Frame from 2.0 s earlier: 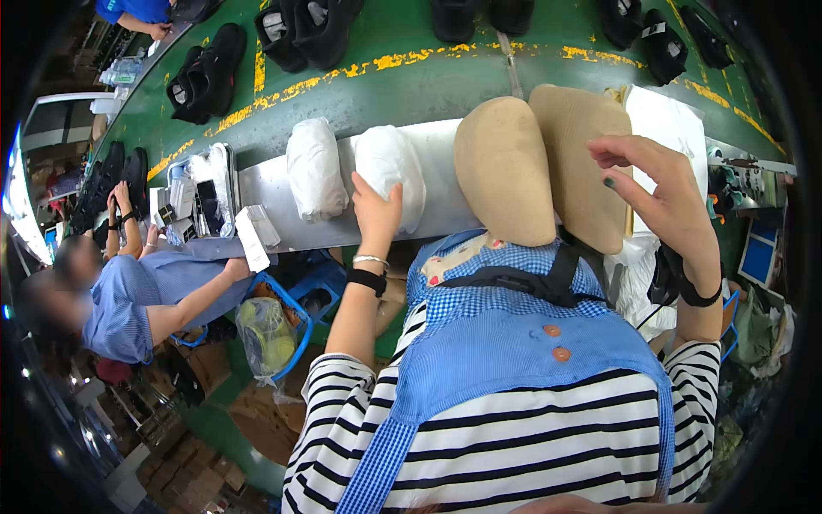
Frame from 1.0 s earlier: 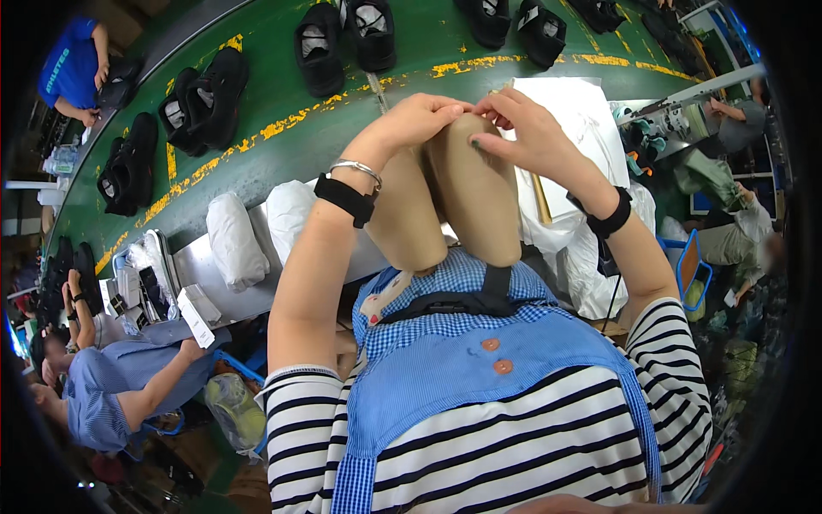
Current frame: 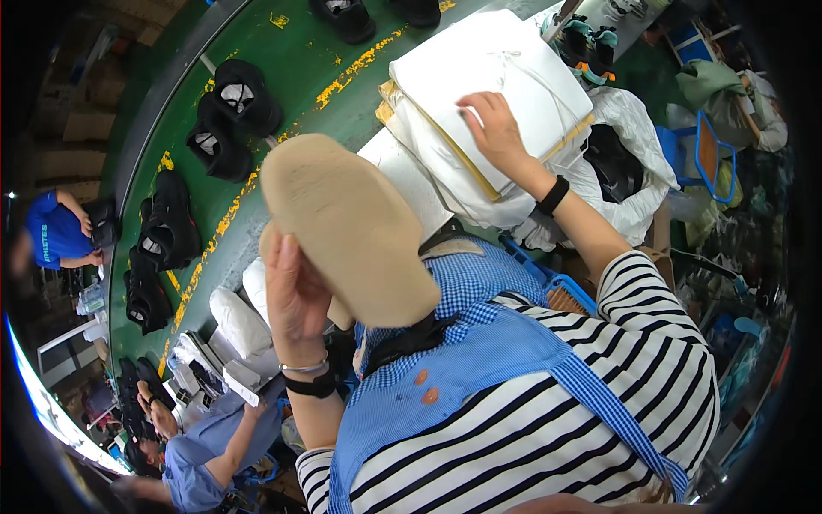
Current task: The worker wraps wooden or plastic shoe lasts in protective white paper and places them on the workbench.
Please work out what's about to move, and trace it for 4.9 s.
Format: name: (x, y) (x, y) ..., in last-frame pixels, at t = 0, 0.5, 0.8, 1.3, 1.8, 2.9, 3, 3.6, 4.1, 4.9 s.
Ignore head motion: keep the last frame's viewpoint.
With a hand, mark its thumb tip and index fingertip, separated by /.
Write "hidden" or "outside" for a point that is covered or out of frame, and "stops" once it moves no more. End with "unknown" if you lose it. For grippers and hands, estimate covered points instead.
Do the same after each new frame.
tan shoe form: (347, 229) (354, 236) (343, 251) (323, 243) (338, 232) (357, 216) (359, 216) (355, 219) (512, 120) (534, 162)
white wrapping paper sheet: (495, 84) (495, 84) (495, 84) (495, 84) (495, 84) (495, 84) (495, 84) (508, 88) (510, 76) (512, 67)
left hand: (294, 239)/(302, 208) (279, 241)/(295, 207) (275, 247)/(288, 209) (244, 265)/(261, 227) (263, 255)/(275, 222) (278, 230)/(295, 199) (278, 229)/(295, 198) (266, 244)/(286, 205) (404, 131)/(414, 111) (511, 126)/(501, 138)
right hand: (468, 115)/(465, 106) (482, 115)/(486, 114) (492, 143)/(496, 133) (637, 368)/(596, 377) (664, 356)/(642, 373) (515, 141)/(517, 136) (514, 137)/(516, 132) (515, 144)/(513, 136) (523, 112)/(519, 111) (530, 98)/(524, 102)

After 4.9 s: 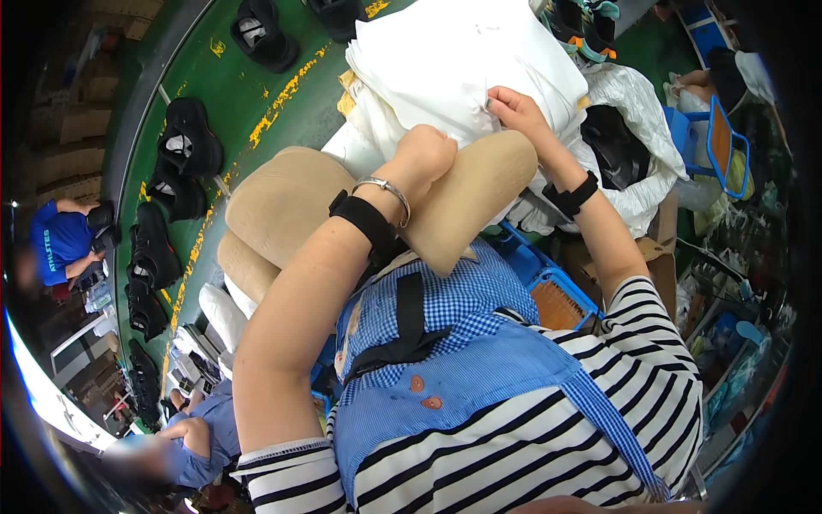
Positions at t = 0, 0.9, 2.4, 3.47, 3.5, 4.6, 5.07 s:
tan shoe form: (470, 199) (477, 182) (420, 201) (434, 147) (428, 151) hidden hidden
white wrapping paper sheet: (462, 67) (461, 63) (466, 45) (518, 68) (509, 43) (278, 268) (293, 262)
left hand: (456, 145)/(448, 155) (455, 118)/(447, 122) (434, 129)/(424, 131) (464, 83)/(463, 101) (444, 77)/(447, 93) (262, 333)/(264, 283) (273, 327)/(279, 281)
right hand: (486, 104)/(480, 107) (468, 116)/(466, 122) (469, 90)/(471, 90) outside outside (509, 68)/(509, 42) (531, 50)/(535, 43)

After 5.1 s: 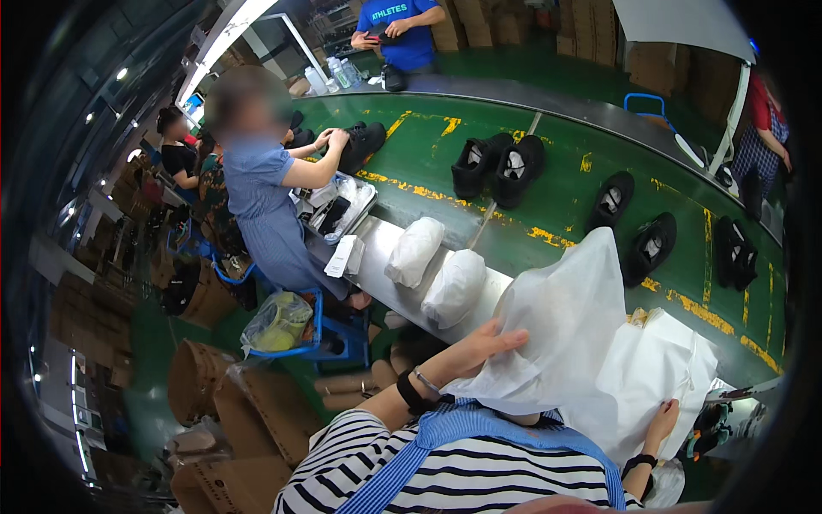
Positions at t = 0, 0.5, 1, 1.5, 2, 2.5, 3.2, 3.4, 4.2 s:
white wrapping paper sheet: (560, 334) (557, 328) (561, 343) (550, 350) (569, 350) (573, 346) (594, 342) (594, 357) (596, 228)
white wrapping paper sheet: (655, 375) (665, 378) (649, 400) (621, 408) (625, 402) (662, 395) (647, 409) stops
left hand: (524, 333)/(533, 323) (527, 334)/(535, 322) (514, 337)/(515, 338) (485, 318)/(494, 314) (510, 332)/(516, 320) (527, 342)/(530, 333) (552, 324)/(564, 314) (557, 347)/(575, 336) (482, 190)/(494, 185)
right hand: (666, 404)/(671, 404) (687, 421)/(692, 419) (687, 434)/(693, 427) (669, 425)/(668, 423) (668, 408)/(668, 409) (695, 420)/(700, 412) (714, 300)/(705, 285) (695, 263)/(677, 253) (710, 182)/(691, 156)

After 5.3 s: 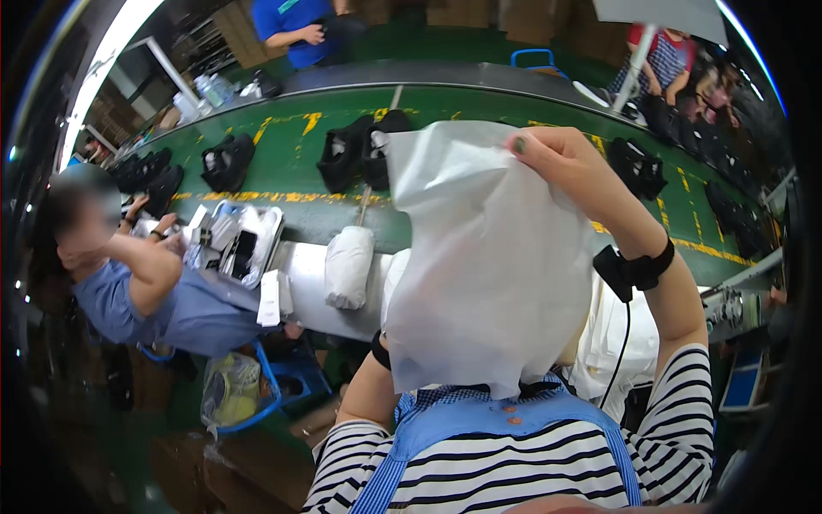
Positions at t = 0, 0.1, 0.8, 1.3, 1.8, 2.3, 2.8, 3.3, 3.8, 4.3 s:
white wrapping paper sheet: (485, 257) (483, 252) (518, 241) (481, 266) (494, 307) (511, 325) (529, 340) (519, 361) (525, 357) (531, 363)
left hand: (436, 218)/(465, 211) (418, 228)/(447, 219) (403, 219)/(368, 175) (422, 229)/(407, 200) (442, 296)/(440, 246) (463, 351)/(494, 277) (502, 314)/(521, 287) (502, 307)/(524, 301) (520, 314)/(524, 266) (530, 352)/(556, 306)
right hand: (517, 148)/(504, 164) (531, 153)/(516, 162) (530, 156)/(509, 154) (520, 210)/(517, 211) (508, 266)/(492, 256) (508, 336)/(492, 330) (526, 281)/(520, 253) (506, 283)/(513, 260) (518, 279)/(513, 271) (523, 288)/(522, 283)

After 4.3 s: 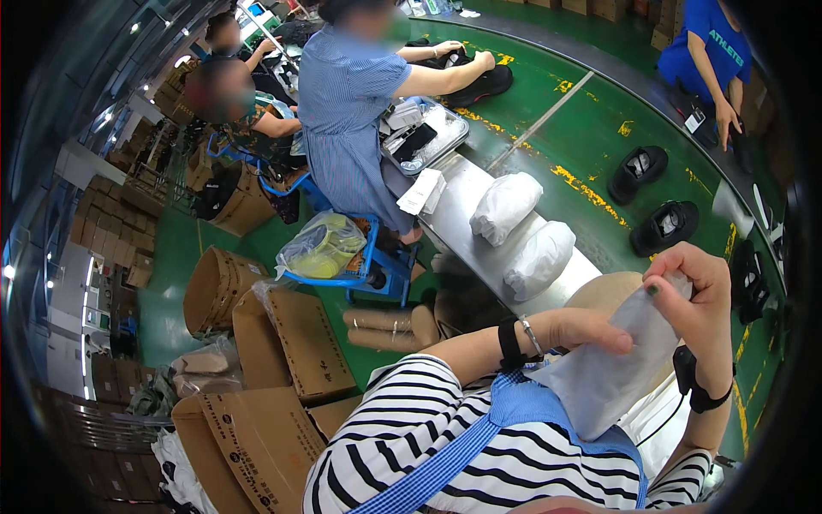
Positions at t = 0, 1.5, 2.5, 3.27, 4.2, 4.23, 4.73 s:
white wrapping paper sheet: (616, 360) (603, 173) (637, 193) (656, 178) (661, 181) (659, 176) (681, 196)
left hand: (624, 347)/(652, 336) (542, 141)/(583, 137) (580, 170)/(621, 175) (555, 218)/(559, 186) (626, 166)/(669, 165) (622, 157)/(667, 156) (633, 168)/(677, 167)
right hand: (654, 285)/(656, 280) (643, 215)/(653, 210) (642, 260)/(640, 251) (690, 249)/(673, 221) (704, 275)/(677, 241) (702, 283)/(679, 241) (690, 300)/(679, 268)

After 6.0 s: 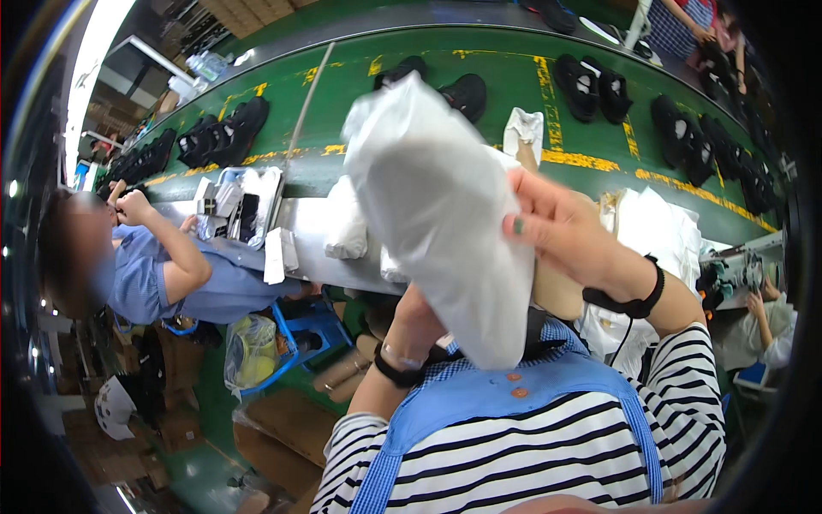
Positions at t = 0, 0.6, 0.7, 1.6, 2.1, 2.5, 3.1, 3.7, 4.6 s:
white wrapping paper sheet: (443, 218) (494, 263) (509, 267) (536, 281) (504, 209) (376, 229) (418, 235) (425, 246) (425, 246)
paper-wrapped shoe form: hidden (475, 161) (475, 161) (475, 161) (475, 161) (475, 161) (475, 161) (475, 161) (526, 198)
left hand: (426, 280)/(450, 238) (475, 286)/(482, 241) (497, 280)/(504, 244) (507, 232)/(503, 203) (481, 239)/(470, 206) (389, 258)/(350, 232) (421, 256)/(392, 233) (420, 173)/(409, 137) (498, 143)/(502, 156)
right hand: (511, 218)/(484, 192) (572, 233)/(559, 198) (587, 212)/(579, 162) (533, 197)/(531, 185) (540, 137)/(541, 129) (615, 188)/(599, 179) (623, 242)/(611, 239) (623, 252)/(614, 244) (570, 236)/(583, 170)

